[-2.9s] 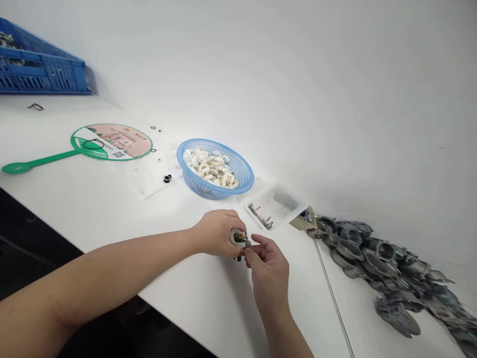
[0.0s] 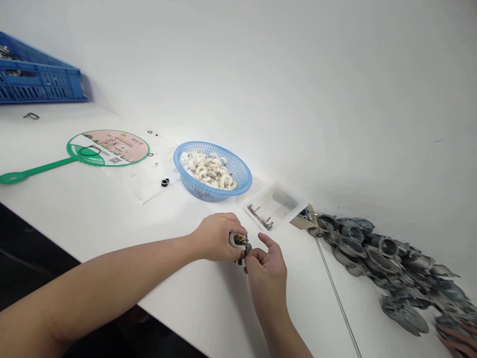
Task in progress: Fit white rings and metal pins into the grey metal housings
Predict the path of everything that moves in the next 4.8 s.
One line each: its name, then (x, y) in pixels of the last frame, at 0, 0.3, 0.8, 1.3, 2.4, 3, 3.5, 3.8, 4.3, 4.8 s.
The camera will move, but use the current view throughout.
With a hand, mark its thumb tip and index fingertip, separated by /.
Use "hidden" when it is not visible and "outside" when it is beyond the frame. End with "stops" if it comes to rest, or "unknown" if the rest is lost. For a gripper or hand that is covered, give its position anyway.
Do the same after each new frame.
left hand: (242, 254)/(250, 240) (242, 253)/(249, 240) (239, 250)/(248, 238) (241, 251)/(248, 239) (240, 256)/(245, 229) (239, 254)/(248, 234) (239, 257)/(246, 231) (240, 257)/(247, 228) (240, 257)/(246, 229) (235, 255)/(244, 225)
right hand: (247, 254)/(258, 235) (248, 252)/(262, 233) (248, 251)/(258, 233) (248, 249)/(256, 230) (244, 252)/(250, 235) (244, 253)/(256, 231) (245, 253)/(260, 231) (244, 252)/(257, 233) (244, 250)/(258, 231) (239, 259)/(255, 229)

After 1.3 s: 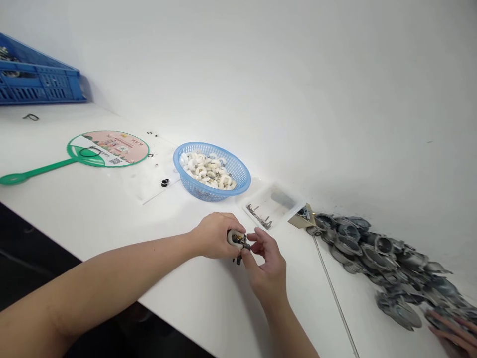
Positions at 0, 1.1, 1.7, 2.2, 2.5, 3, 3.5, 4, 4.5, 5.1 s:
grey metal housing with white ring: (238, 242) (236, 241) (236, 243) (236, 243) (235, 243) (235, 243) (235, 244) (234, 242) (233, 243) (303, 284)
left hand: (240, 249)/(247, 238) (239, 254)/(244, 228) (238, 252)/(247, 233) (238, 255)/(245, 230) (239, 255)/(246, 227) (239, 255)/(245, 228) (234, 253)/(242, 224) (234, 257)/(244, 226) (234, 221)/(232, 214) (229, 223)/(225, 221)
right hand: (246, 247)/(254, 229) (242, 250)/(248, 234) (242, 251)/(254, 230) (244, 251)/(258, 229) (243, 250)/(256, 231) (243, 249)/(256, 229) (237, 257)/(254, 228) (228, 256)/(246, 225) (229, 255)/(248, 225) (300, 289)/(331, 270)

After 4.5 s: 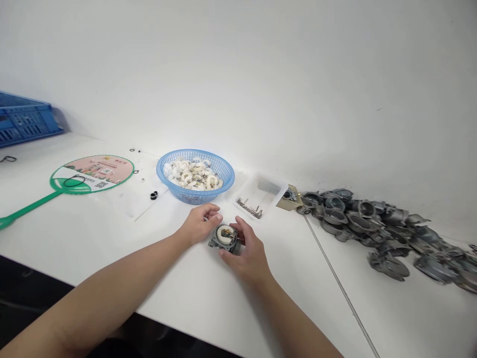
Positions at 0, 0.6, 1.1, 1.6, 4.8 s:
grey metal housing with white ring: (225, 238) (296, 261) (436, 323) (425, 322) hidden
left hand: (221, 216)/(220, 211) (218, 220)/(217, 219) (217, 223)/(214, 220) (217, 223)/(213, 221) unknown
right hand: (223, 249)/(236, 218) (292, 266)/(317, 241) (406, 304)/(464, 315) (402, 307)/(476, 324) (222, 237)/(219, 228)

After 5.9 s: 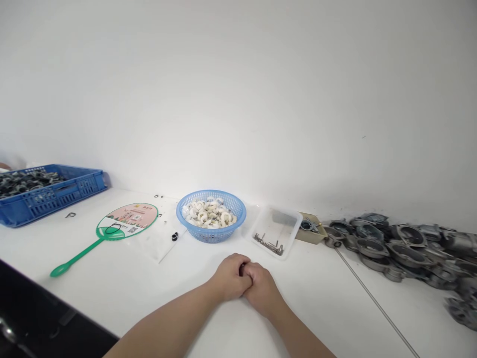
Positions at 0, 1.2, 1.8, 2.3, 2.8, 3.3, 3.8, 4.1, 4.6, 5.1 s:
right hand: (245, 282)/(242, 284) (245, 283)/(244, 286) (246, 284)/(244, 286) (247, 282)/(239, 278) (248, 282)/(237, 270) (247, 283)/(237, 279) (248, 285)/(237, 280) (248, 284)/(236, 279) (248, 285)/(237, 281) (242, 273)/(238, 278)

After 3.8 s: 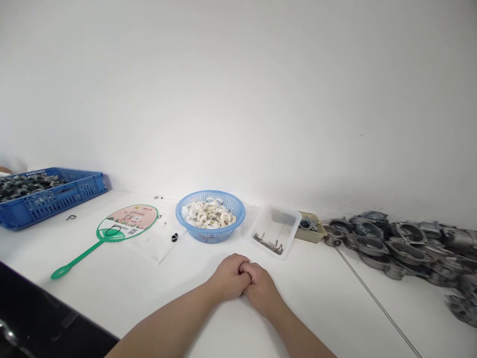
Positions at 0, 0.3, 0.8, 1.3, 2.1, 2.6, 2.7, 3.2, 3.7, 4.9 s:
left hand: (246, 276)/(252, 266) (245, 276)/(253, 265) (244, 277)/(253, 266) (252, 275)/(252, 263) (245, 267)/(249, 254) (245, 267)/(256, 266) (244, 267)/(255, 265) (247, 271)/(249, 260) (249, 275)/(249, 262) (245, 278)/(254, 279)
right hand: (248, 284)/(236, 280) (247, 283)/(236, 279) (247, 285)/(236, 280) (241, 273)/(238, 278) (237, 277)/(231, 278) (235, 275)/(232, 283) (234, 275)/(231, 283) (238, 279)/(230, 281) (238, 280)/(234, 284) (244, 286)/(233, 282)

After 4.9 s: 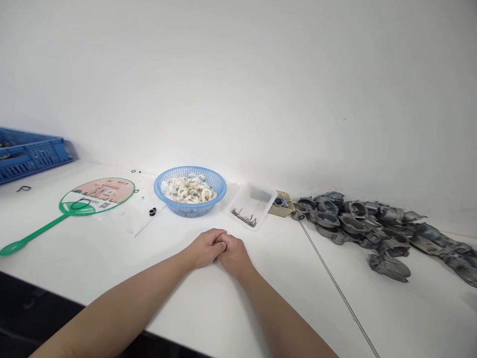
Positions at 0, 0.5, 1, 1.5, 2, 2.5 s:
right hand: (222, 251)/(212, 248) (222, 250)/(212, 248) (221, 246)/(212, 244) (221, 243)/(213, 242) stops

